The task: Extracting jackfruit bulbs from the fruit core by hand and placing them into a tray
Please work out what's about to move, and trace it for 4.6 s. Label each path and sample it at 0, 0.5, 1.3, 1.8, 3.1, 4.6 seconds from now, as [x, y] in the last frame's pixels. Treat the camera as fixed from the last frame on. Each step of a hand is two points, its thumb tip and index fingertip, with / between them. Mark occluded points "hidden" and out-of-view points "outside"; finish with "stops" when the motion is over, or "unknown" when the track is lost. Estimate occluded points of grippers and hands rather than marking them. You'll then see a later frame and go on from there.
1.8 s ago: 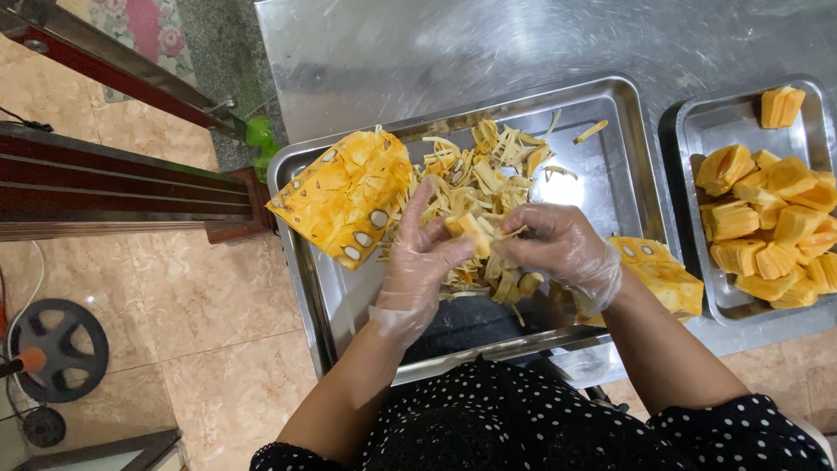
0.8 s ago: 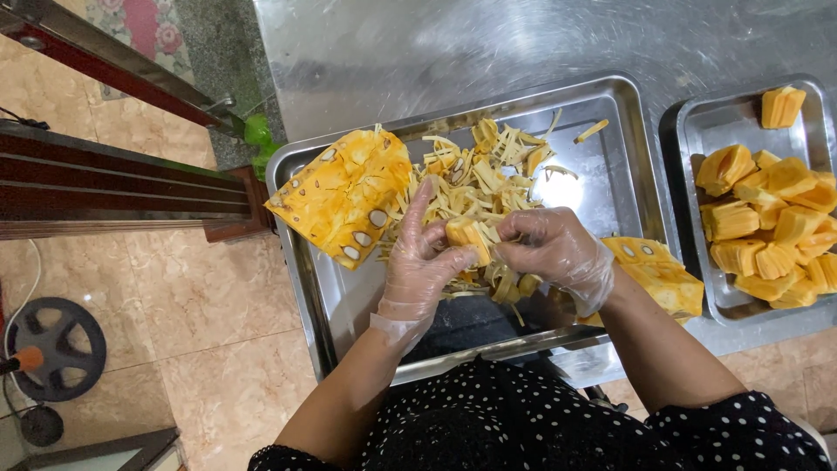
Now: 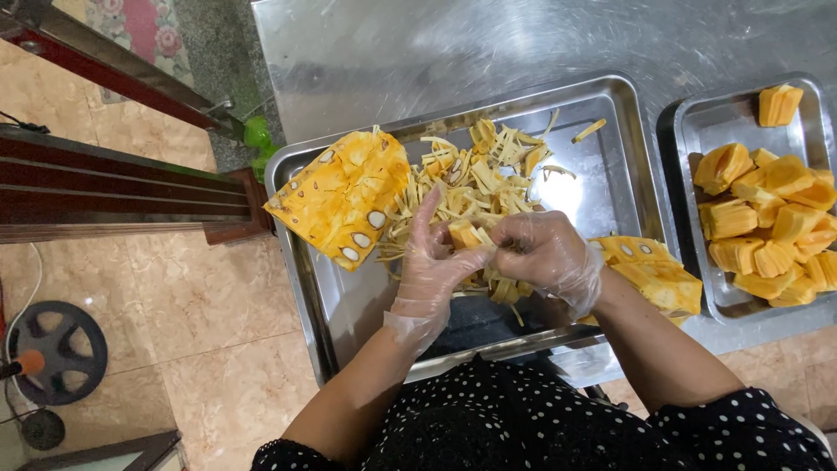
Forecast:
small yellow jackfruit bulb: [467, 237] [452, 231] [400, 223] [457, 204] [468, 223] [836, 158]
left hand: [492, 253]/[432, 190] [459, 238]/[443, 198] [378, 214]/[415, 192] [435, 198]/[450, 178] [454, 216]/[461, 199] [403, 197]/[441, 177]
right hand: [497, 255]/[491, 250] [490, 241]/[503, 239] [518, 229]/[510, 183] [490, 255]/[506, 179] [528, 279]/[514, 243] [810, 160]/[833, 134]

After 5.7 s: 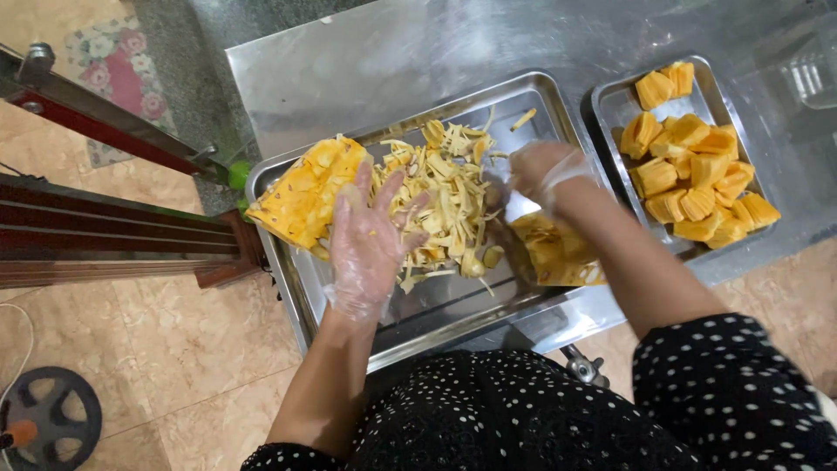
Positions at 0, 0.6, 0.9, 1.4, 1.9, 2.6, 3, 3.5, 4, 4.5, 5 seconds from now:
large jackfruit bulb with pale fibers: hidden [604, 219] [590, 185] [392, 185] [395, 194] [396, 209] [380, 201] [413, 190] [442, 178] [442, 181] [449, 186]
yellow fibrous jackfruit piece: hidden hidden [614, 190] [420, 175] [427, 188] [440, 183] [455, 153] hidden hidden hidden hidden
left hand: [340, 193]/[371, 164] [390, 192]/[413, 175] [452, 222]/[461, 199] [410, 206]/[373, 163] [413, 208]/[379, 164] [397, 207]/[388, 165] [353, 200]/[368, 158] [391, 192]/[380, 156] [426, 188]/[424, 150] [418, 187]/[421, 158] [428, 197]/[431, 167]
right hand: [516, 189]/[511, 177] [602, 259]/[578, 217] [606, 206]/[594, 175] [446, 219]/[437, 116] [422, 232]/[407, 153] [426, 210]/[417, 169] [443, 175]/[449, 139] [428, 208]/[443, 143] [449, 207]/[459, 147] [471, 202]/[470, 154] [467, 205]/[481, 145]

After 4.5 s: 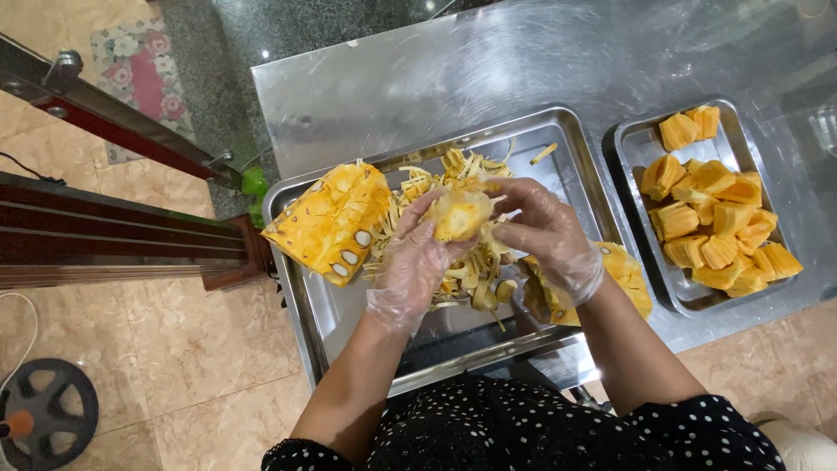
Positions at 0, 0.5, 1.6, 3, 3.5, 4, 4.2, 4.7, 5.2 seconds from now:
large jackfruit bulb with pale fibers: [459, 215] [465, 220] [446, 228] [445, 221] [445, 225] [437, 224] [435, 219] [425, 215] [426, 216]
left hand: [434, 220]/[438, 189] [444, 231]/[448, 198] [462, 244]/[442, 207] [457, 241]/[441, 204] [457, 242]/[441, 208] [453, 240]/[431, 212] [453, 239]/[418, 209] [430, 225]/[404, 202] [434, 224]/[401, 203]
right hand: [487, 239]/[488, 190] [483, 241]/[500, 182] [473, 221]/[469, 214] [475, 217]/[471, 217] [477, 223]/[468, 213] [469, 216]/[465, 212] [473, 219]/[468, 208] [478, 230]/[472, 219] [452, 233]/[458, 227]

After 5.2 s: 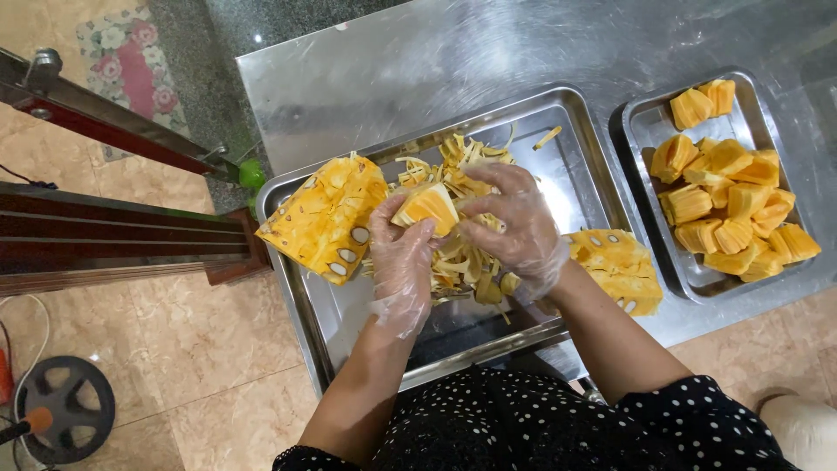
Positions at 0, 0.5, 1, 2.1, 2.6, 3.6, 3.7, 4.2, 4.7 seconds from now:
large jackfruit bulb with pale fibers: [426, 209] [434, 213] [435, 215] [440, 237] [443, 223] [452, 233] stops
left hand: [436, 219]/[401, 196] [439, 222]/[411, 198] [443, 222]/[414, 198] [430, 243]/[428, 200] [459, 251]/[425, 192] [443, 257]/[442, 199] [443, 255]/[450, 203] [438, 252]/[455, 208] [442, 245]/[444, 209]
right hand: [454, 229]/[460, 222] [473, 217]/[478, 220] [466, 232]/[471, 221] [493, 212]/[506, 217] [482, 231]/[487, 228] [488, 238]/[492, 233] [489, 238]/[491, 232] [485, 232]/[487, 234] [486, 225]/[484, 234]

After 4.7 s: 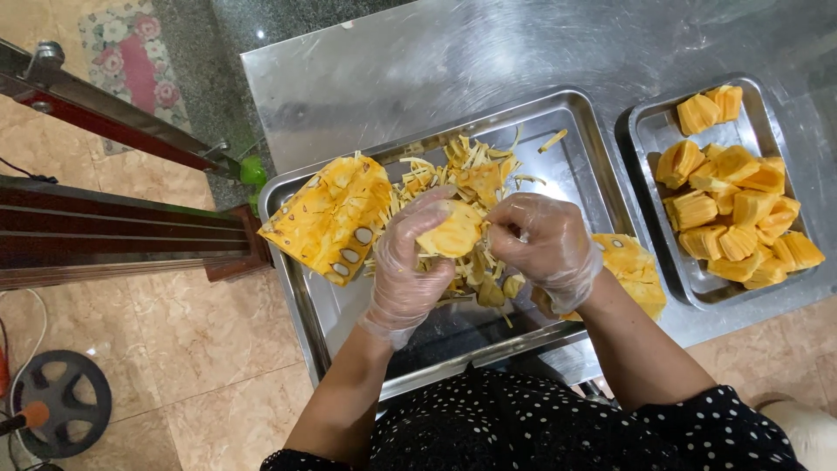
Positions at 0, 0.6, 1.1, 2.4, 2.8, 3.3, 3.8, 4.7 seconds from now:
large jackfruit bulb with pale fibers: [451, 230] [425, 210] [416, 209] [459, 236] [442, 209] [446, 206] [450, 214] [451, 220]
left hand: [443, 245]/[447, 209] [428, 232]/[402, 191] [408, 212]/[397, 217] [459, 235]/[452, 202] [415, 201]/[442, 192] [432, 208]/[433, 195] [439, 216]/[435, 198] [440, 220]/[437, 212]
right hand: [487, 225]/[486, 234] [492, 224]/[489, 222] [465, 235]/[468, 234] [490, 203]/[474, 200] [490, 211]/[483, 178] [472, 220]/[483, 211] [484, 221]/[486, 219] [479, 223]/[484, 227]

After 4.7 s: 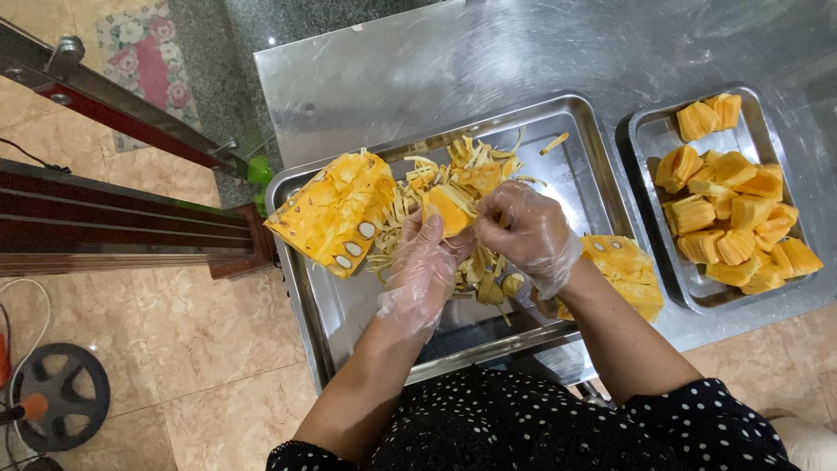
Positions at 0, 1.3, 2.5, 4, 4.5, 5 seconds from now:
large jackfruit bulb with pale fibers: [449, 211] [449, 214] [449, 219] [456, 215] [464, 222] [441, 228]
left hand: [438, 210]/[436, 204] [436, 214]/[442, 206] [453, 214]/[437, 210] [442, 216]/[445, 202] [451, 232]/[443, 194] [426, 220]/[444, 201]
right hand: [475, 213]/[480, 216] [478, 227]/[488, 215] [478, 231]/[485, 235] [475, 228]/[481, 200] [500, 214]/[496, 197] [517, 187]/[520, 176]

